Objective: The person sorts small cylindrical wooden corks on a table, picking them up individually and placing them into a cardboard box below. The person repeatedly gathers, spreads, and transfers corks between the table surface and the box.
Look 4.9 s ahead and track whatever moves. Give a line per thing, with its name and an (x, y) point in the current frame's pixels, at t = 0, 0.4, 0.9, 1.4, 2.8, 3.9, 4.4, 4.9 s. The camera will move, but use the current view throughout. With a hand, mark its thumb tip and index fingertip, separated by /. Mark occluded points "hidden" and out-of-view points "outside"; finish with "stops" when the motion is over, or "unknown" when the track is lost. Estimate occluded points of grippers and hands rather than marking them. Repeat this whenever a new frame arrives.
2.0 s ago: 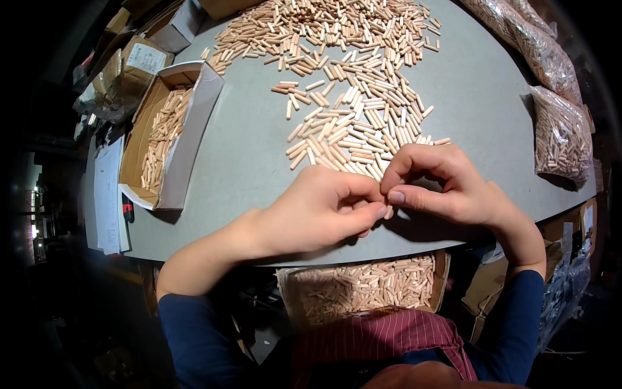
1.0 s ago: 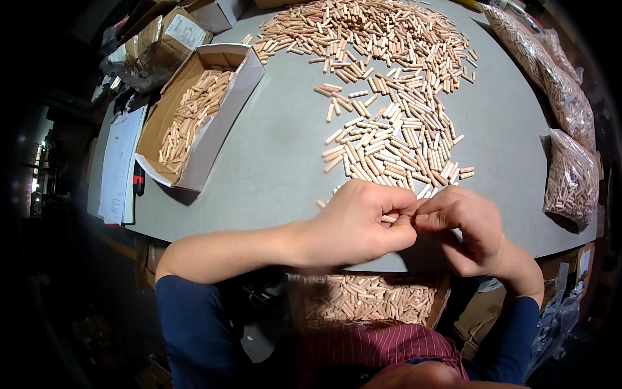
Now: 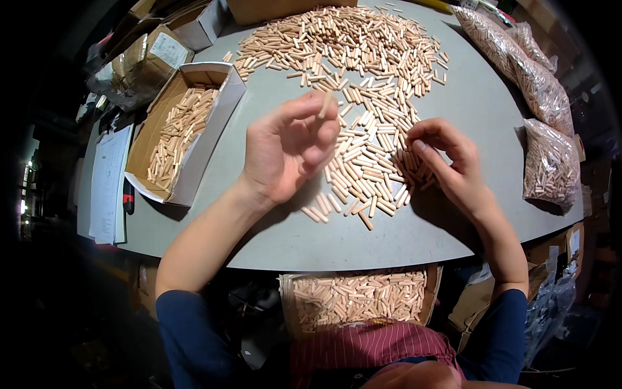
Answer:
left hand: (318, 96)/(330, 116) (320, 90)/(333, 113) (350, 102)/(346, 116) (306, 71)/(312, 96) (335, 132)/(330, 126) (279, 90)/(296, 79) (342, 142)/(353, 99) (352, 183)/(360, 107)
right hand: (419, 144)/(413, 135) (388, 150)/(388, 144) (359, 122)/(354, 103) (365, 115)/(364, 110) (371, 120)/(366, 113) (438, 108)/(433, 94) (425, 106)/(433, 81) (422, 106)/(432, 80)

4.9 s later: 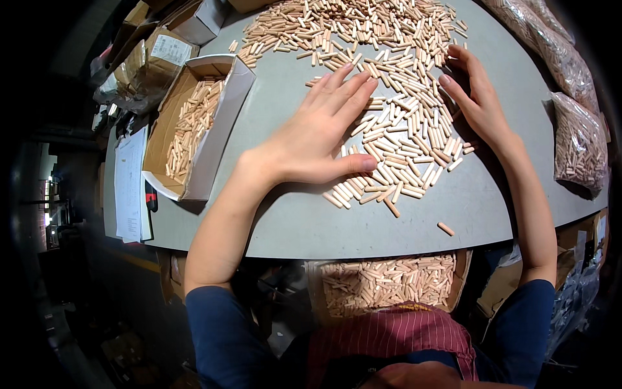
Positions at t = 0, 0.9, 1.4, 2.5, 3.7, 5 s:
bunch of small wooden corks: (397, 148) (412, 174) (399, 182) (413, 176) (415, 192) (413, 146)
left hand: (373, 164)/(375, 82) (406, 254)/(439, 176) (332, 131)/(330, 127) (369, 146)/(380, 146) (403, 193)/(429, 166) (380, 157)/(379, 96)
right hand: (443, 77)/(450, 49) (433, 80)/(436, 57) (439, 82)/(435, 61) unknown

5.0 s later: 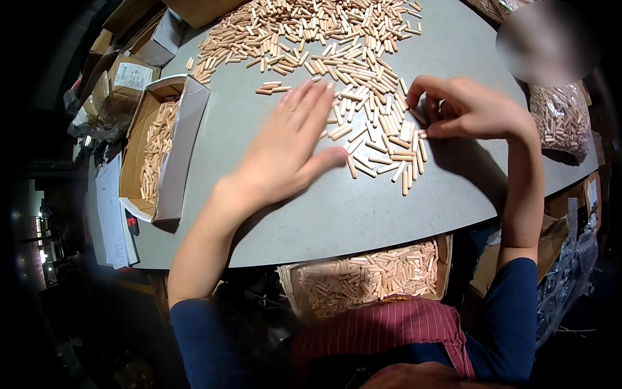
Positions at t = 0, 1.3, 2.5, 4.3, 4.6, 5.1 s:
bunch of small wooden corks: (374, 136) (370, 171) (372, 202) stops
left hand: (340, 152)/(330, 91) (316, 141)/(345, 127) (304, 119)/(312, 109) (333, 166)/(340, 158) (323, 146)/(330, 145) (345, 171)/(348, 164)
right hand: (432, 129)/(415, 103) (405, 133)/(391, 121) (433, 151)/(417, 135) (428, 197)/(399, 161) (433, 194)/(428, 175) (416, 197)/(410, 181)

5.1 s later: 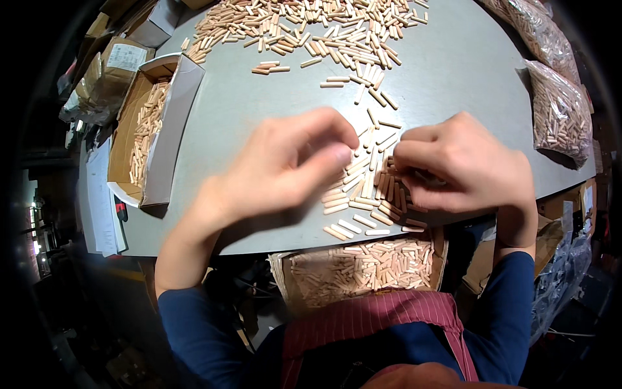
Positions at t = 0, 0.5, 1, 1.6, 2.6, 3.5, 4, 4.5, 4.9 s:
small wooden cork: hidden (372, 157) (371, 184) hidden hidden (364, 149) (359, 147) hidden hidden
left hand: (343, 155)/(346, 149) (358, 160)/(350, 172) (359, 167)/(358, 211) (359, 151)/(365, 174) (360, 114)/(365, 148) (343, 141)/(359, 171) (337, 129)/(350, 171) (349, 150)/(358, 174) (354, 154)/(355, 176)
right hand: (417, 187)/(411, 170) (374, 173)/(381, 170) (379, 190)/(382, 194) (371, 144)/(380, 168) (381, 101)/(382, 130) (385, 121)/(384, 165) (374, 117)/(377, 168) (358, 134)/(354, 179) (361, 131)/(348, 173)

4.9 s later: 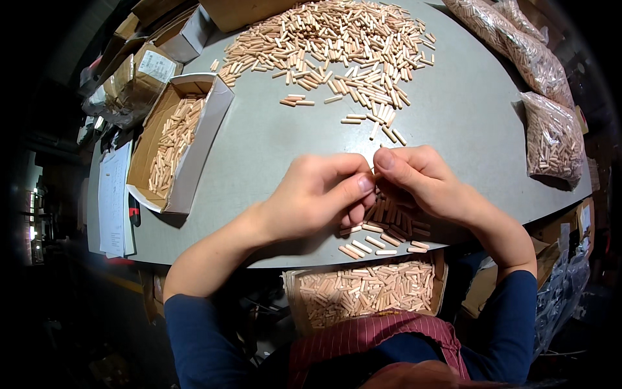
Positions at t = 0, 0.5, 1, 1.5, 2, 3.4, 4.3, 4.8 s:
bunch of small wooden corks: (385, 220) (385, 220) (385, 220) (385, 220) (385, 220) (382, 231) (394, 202) (394, 202)
left hand: (370, 182)/(369, 201) (378, 184)/(377, 221) (407, 286)/(396, 302) (402, 302)/(400, 317) (395, 299)/(399, 315) (365, 262)/(362, 206) (363, 258)/(380, 246) (356, 326)/(378, 306)
right hand: (378, 162)/(364, 198) (402, 177)/(393, 222) (412, 288)/(408, 295) (420, 289)/(407, 301) (420, 289)/(404, 297) (438, 241)/(420, 229) (455, 183)/(443, 167) (451, 185)/(438, 174)

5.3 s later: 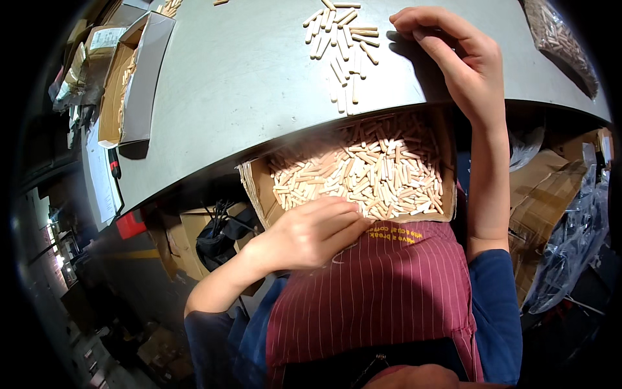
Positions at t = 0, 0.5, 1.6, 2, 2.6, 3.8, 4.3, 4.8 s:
bunch of small wooden corks: (342, 44) (342, 44) (342, 44) (342, 44) (342, 44) (339, 52) (344, 69) (310, 116)
left hand: (355, 232)/(361, 219) (311, 185)/(321, 163) (345, 174)/(364, 172) (334, 162)/(365, 154) (352, 191)/(364, 160) (343, 39)/outside (367, 97)/(359, 24) (257, 100)/(336, 66)
right hand: (418, 34)/(400, 20) (424, 34)/(409, 19) (426, 31)/(409, 17) (430, 27)/(416, 16) (436, 27)/(414, 16) (441, 26)/(419, 13) (446, 23)/(425, 11) (441, 26)/(420, 16)

